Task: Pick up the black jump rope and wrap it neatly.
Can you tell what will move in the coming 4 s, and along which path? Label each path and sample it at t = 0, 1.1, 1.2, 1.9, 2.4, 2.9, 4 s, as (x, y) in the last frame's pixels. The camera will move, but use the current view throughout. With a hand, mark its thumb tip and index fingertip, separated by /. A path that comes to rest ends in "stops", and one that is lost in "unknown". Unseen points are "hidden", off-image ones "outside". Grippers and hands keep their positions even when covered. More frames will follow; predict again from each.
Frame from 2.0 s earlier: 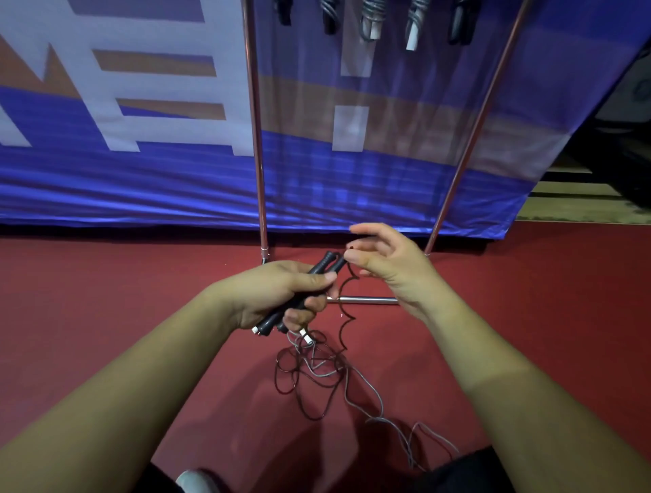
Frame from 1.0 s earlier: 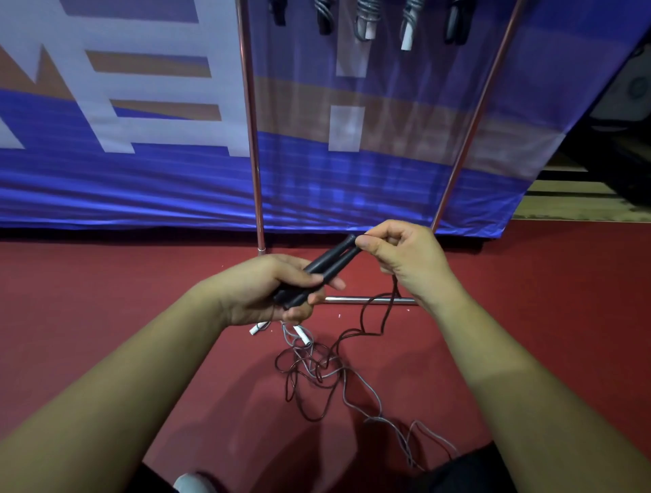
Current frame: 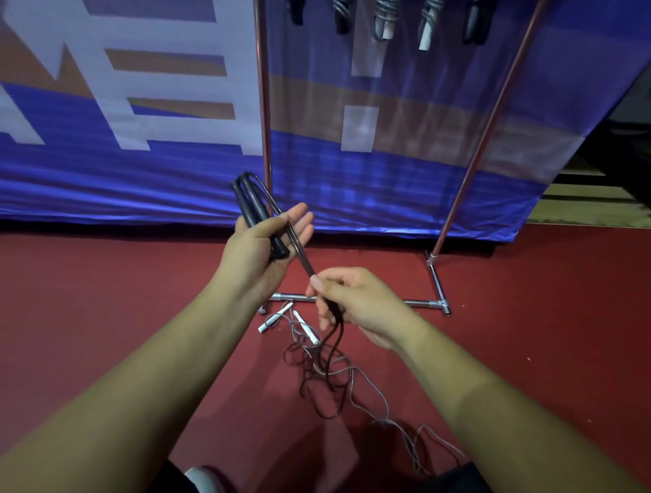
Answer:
black jump rope: (259, 217) (262, 227) (269, 233) (307, 266) (319, 294) (318, 243) (330, 298)
left hand: (289, 219)/(289, 208) (285, 224)/(274, 234) (287, 236)/(279, 242) (324, 277)/(316, 278) (320, 316)/(308, 315) (326, 265)/(326, 242) (335, 313)/(316, 312)
right hand: (311, 282)/(308, 298) (300, 315)/(299, 321) (305, 312)/(305, 320) (356, 266)/(378, 270) (366, 266)/(379, 266) (365, 254)/(365, 262) (358, 245)/(364, 248)

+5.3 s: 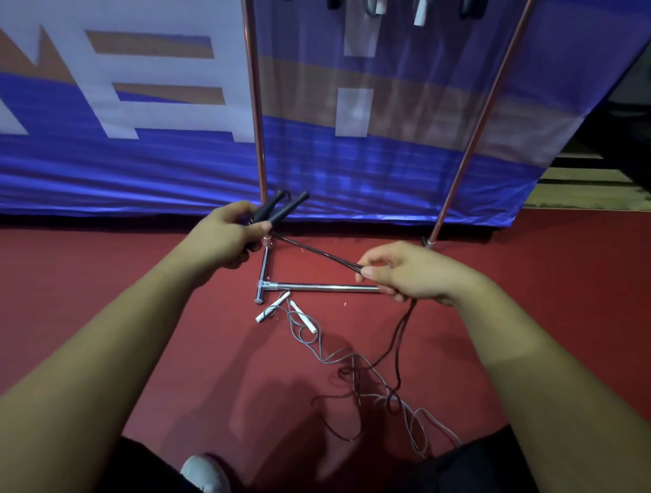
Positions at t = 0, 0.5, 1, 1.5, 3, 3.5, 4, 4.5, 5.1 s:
black jump rope: (264, 215) (315, 295) (324, 278) (294, 227) (326, 242) (295, 209) (281, 208) (260, 211) (325, 286)
left hand: (268, 225)/(266, 228) (311, 294)/(307, 304) (339, 298)/(351, 283) (303, 244)/(297, 230) (326, 247)/(341, 229) (293, 205)/(294, 216) (290, 216)/(282, 216) (273, 223)/(260, 211) (340, 305)/(318, 291)
right hand: (361, 271)/(357, 284) (364, 234)/(367, 240) (363, 237)/(372, 250) (352, 256)/(352, 270) (346, 248)/(343, 259) (333, 253)/(331, 257) (335, 252)/(335, 262) (337, 249)/(336, 269) (359, 234)/(366, 233)

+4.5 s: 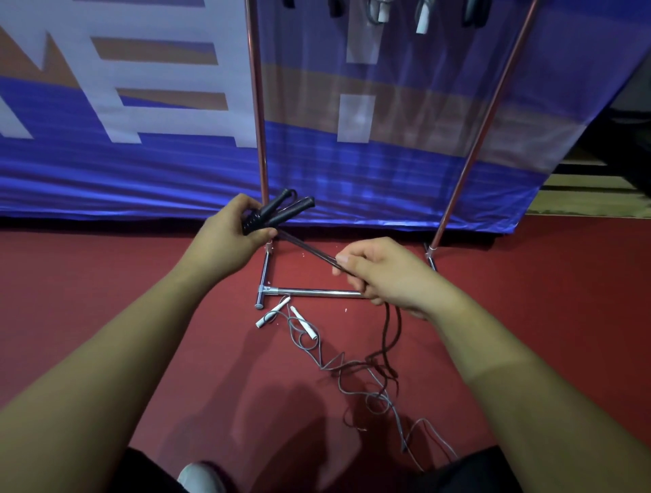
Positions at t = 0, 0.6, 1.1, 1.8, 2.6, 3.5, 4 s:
black jump rope: (260, 218) (325, 294) (316, 236) (275, 205) (268, 233) (302, 230) (288, 225)
left hand: (273, 229)/(260, 217) (340, 313)/(318, 299) (314, 236)/(321, 223) (275, 204)/(268, 210) (277, 244)/(263, 223) (305, 214)/(320, 198) (288, 205)/(294, 213)
right hand: (337, 257)/(336, 276) (360, 242)/(367, 240) (354, 244)/(353, 258) (341, 252)/(336, 264) (332, 263)/(333, 269) (358, 237)/(355, 244) (346, 255)/(355, 250)

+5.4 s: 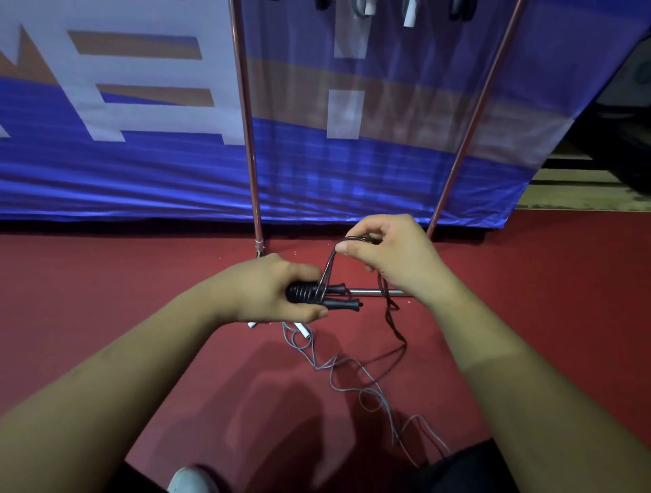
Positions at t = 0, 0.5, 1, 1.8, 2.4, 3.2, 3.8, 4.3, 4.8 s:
black jump rope: (308, 295) (276, 225) (231, 208) (242, 222) (275, 235) (276, 249) (310, 252) (276, 239) (300, 271)
left hand: (324, 309)/(305, 298) (281, 211)/(291, 184) (247, 206)/(244, 199) (253, 197)/(250, 206) (293, 221)/(295, 215) (285, 263)/(280, 239) (328, 250)/(321, 253) (290, 215)/(287, 224) (314, 284)/(303, 265)
right hand: (337, 245)/(344, 247) (330, 250)/(333, 258) (329, 258)/(326, 266) (343, 247)/(346, 259) (296, 289)/(284, 261) (320, 252)/(321, 262) (344, 239)/(346, 248) (342, 258)/(345, 260) (330, 257)/(327, 263)

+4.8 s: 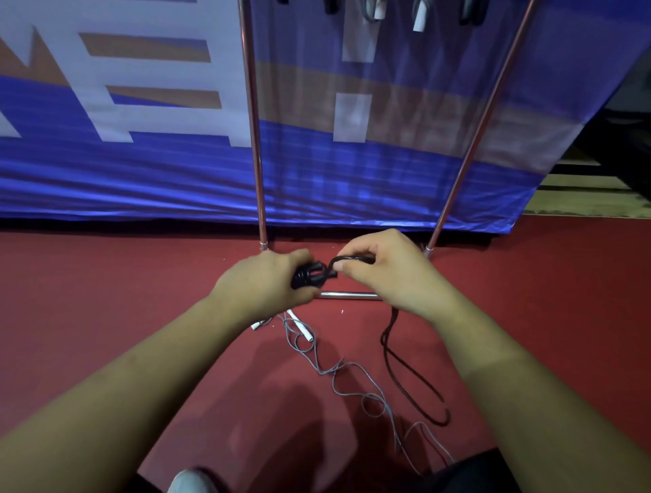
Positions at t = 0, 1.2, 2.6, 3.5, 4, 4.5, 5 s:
black jump rope: (306, 275) (290, 254) (304, 263) (294, 250) (319, 290) (301, 266) (288, 255)
left hand: (319, 289)/(309, 269) (303, 217)/(310, 227) (324, 224)/(327, 240) (317, 259)/(308, 239) (349, 299)/(344, 303) (315, 223)/(332, 229) (301, 207)/(305, 228)
right hand: (336, 262)/(333, 268) (356, 259)/(356, 256) (351, 253)/(347, 264) (332, 275)/(335, 287) (342, 266)/(356, 271) (348, 254)/(340, 273) (359, 261)/(358, 277)

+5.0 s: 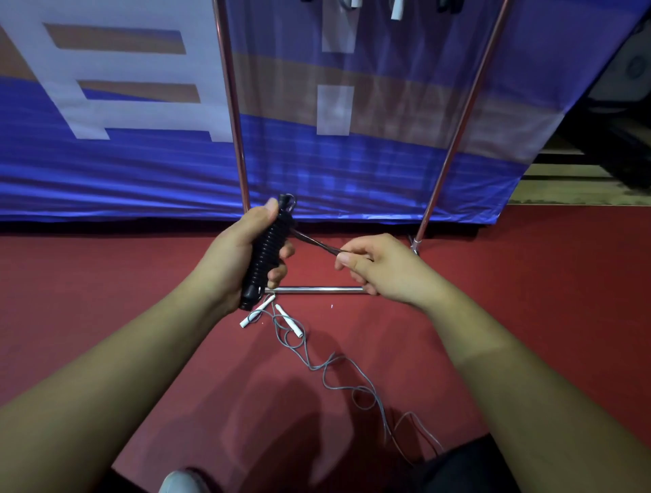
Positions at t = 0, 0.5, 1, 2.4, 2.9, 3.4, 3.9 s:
black jump rope: (267, 252) (300, 271) (291, 294) (292, 283) (286, 278) (286, 282) (285, 285)
left hand: (277, 202)/(283, 223) (322, 276)/(318, 271) (325, 278)/(316, 292) (304, 237)/(332, 243) (299, 234)/(324, 240) (311, 239)/(325, 247) (312, 235)/(324, 248)
right hand: (340, 256)/(339, 272) (327, 268)/(332, 277) (325, 247)/(347, 249) (351, 214)/(340, 217) (335, 226)/(334, 236) (330, 235)/(325, 227) (327, 231)/(320, 230)

